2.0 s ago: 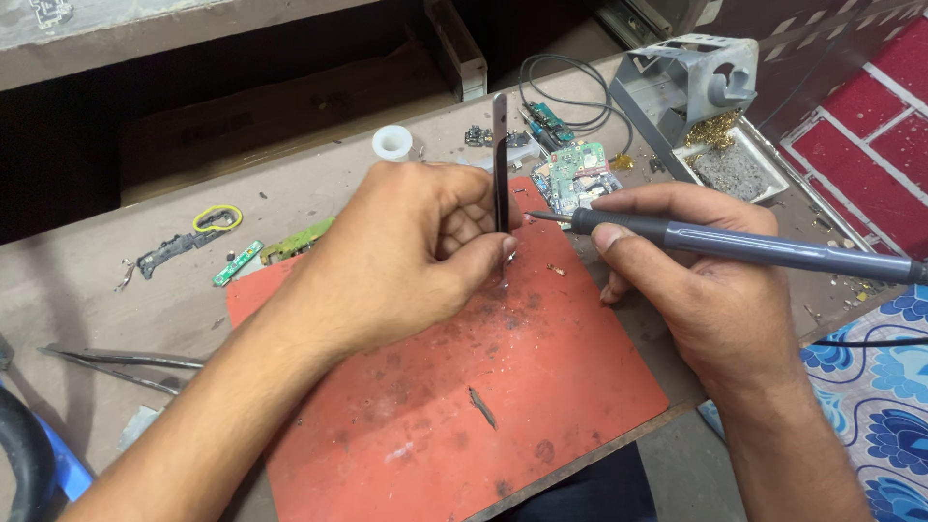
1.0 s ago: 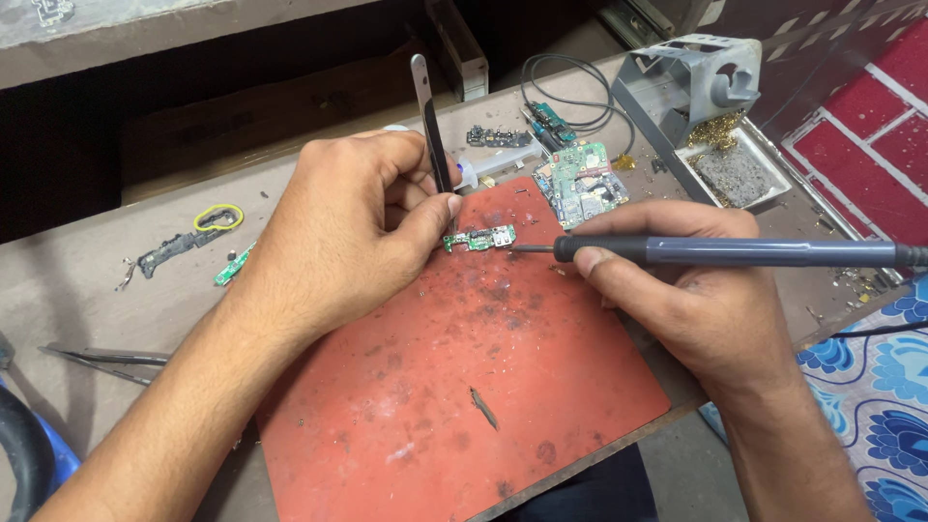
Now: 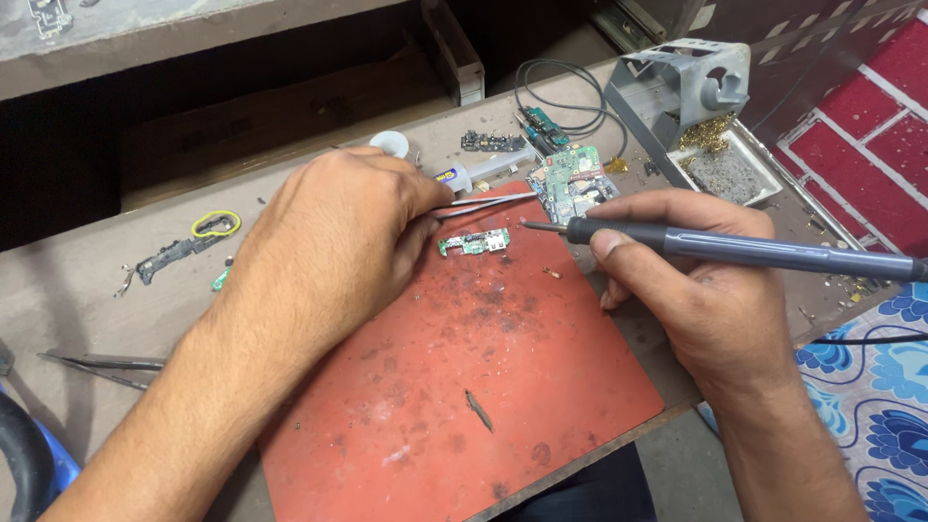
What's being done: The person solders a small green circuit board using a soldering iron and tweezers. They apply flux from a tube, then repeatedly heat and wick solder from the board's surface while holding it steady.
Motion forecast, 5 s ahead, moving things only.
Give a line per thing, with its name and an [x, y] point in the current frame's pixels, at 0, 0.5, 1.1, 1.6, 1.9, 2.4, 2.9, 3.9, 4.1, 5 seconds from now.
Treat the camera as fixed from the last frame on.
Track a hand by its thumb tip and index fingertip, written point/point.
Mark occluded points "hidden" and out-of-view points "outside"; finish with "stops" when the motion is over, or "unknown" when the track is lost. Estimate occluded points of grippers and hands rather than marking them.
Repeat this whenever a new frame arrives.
black metal tweezers: [457, 209] [476, 215] stops
white flux syringe: [461, 175] [462, 179] [476, 83] [385, 92] [407, 132] [398, 127] [408, 137] [400, 144] [419, 140] [400, 137]
left hand: [433, 226]/[442, 204] [442, 182]/[433, 162] [474, 97]/[474, 42] [396, 124]/outside [417, 161]/outside [412, 152]/outside [420, 166]/outside [415, 166]/outside [433, 162]/outside [409, 162]/outside

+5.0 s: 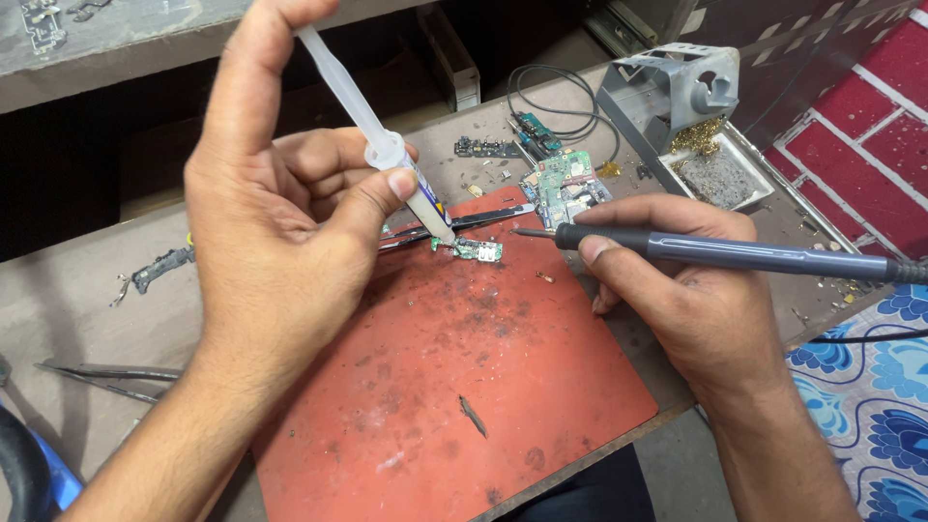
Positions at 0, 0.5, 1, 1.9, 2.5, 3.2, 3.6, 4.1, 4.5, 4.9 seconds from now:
black metal tweezers: [460, 222] [460, 222] [460, 222] [459, 224] [461, 203] [467, 270] [470, 274] [426, 138] [403, 146] [405, 171]
white flux syringe: [384, 149] [372, 133] [319, 142] [280, 209] stops
left hand: [394, 174]/outside [370, 166]/outside [314, 179]/[326, 94] [418, 245]/[414, 226] [414, 223]/[431, 192] [422, 272]/[433, 252] [426, 277]/[461, 235] [425, 172]/[410, 192] [424, 180]/[435, 165] [432, 200]/[445, 176]
right hand: [590, 247]/[580, 220] [591, 247]/[581, 221] [589, 248]/[579, 220] [589, 249]/[580, 223] [596, 240]/[586, 218] stops

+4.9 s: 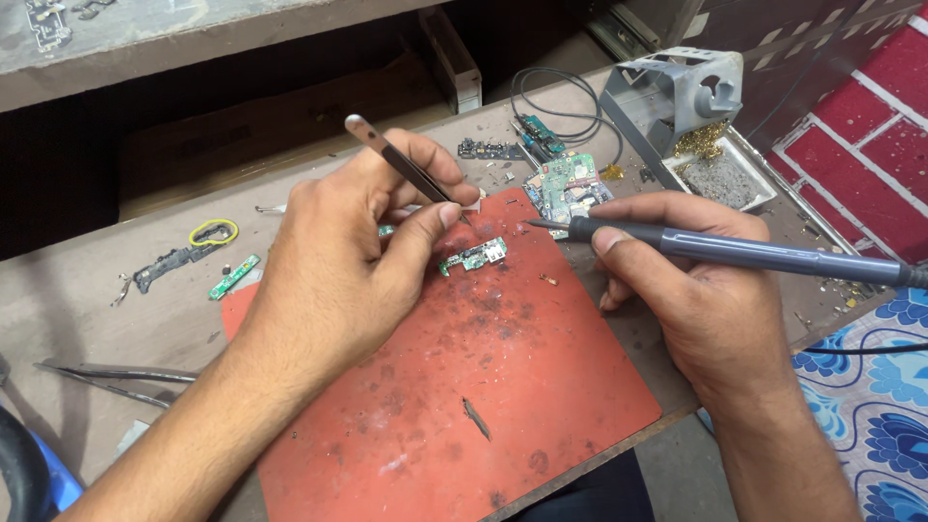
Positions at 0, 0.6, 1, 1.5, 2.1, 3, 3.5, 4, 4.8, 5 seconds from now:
black metal tweezers: [413, 173] [428, 191] [427, 190] [424, 184] stops
blue-grey soldering iron: [728, 251] [725, 252] [724, 252] [709, 273] [687, 273] [684, 266] [682, 265] [686, 265] [682, 283] [666, 322]
left hand: [440, 201]/[454, 177] [455, 234]/[457, 216] stops
right hand: [603, 239]/[593, 217] [599, 241]/[591, 219] [600, 243]/[589, 218] [586, 268]/[576, 234] [563, 276]/[554, 252] [559, 277]/[549, 253] [558, 275]/[549, 252] [562, 274]/[552, 252] [552, 279]/[546, 252] [539, 287]/[543, 259]

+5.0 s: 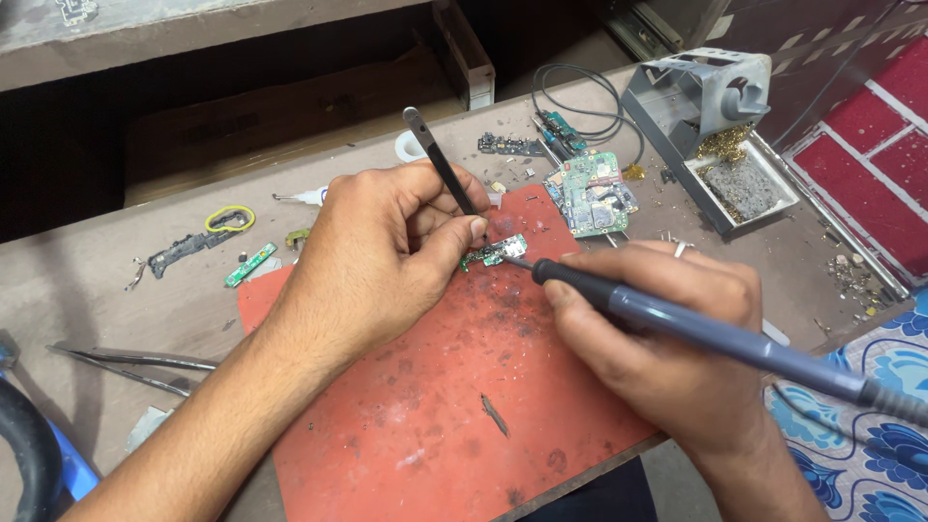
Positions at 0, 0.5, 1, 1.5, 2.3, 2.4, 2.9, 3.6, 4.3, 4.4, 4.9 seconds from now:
blue-grey soldering iron: [693, 328] [694, 324] [701, 307] [700, 306] [702, 303] [697, 303] [699, 307] [699, 305] [700, 298] stops

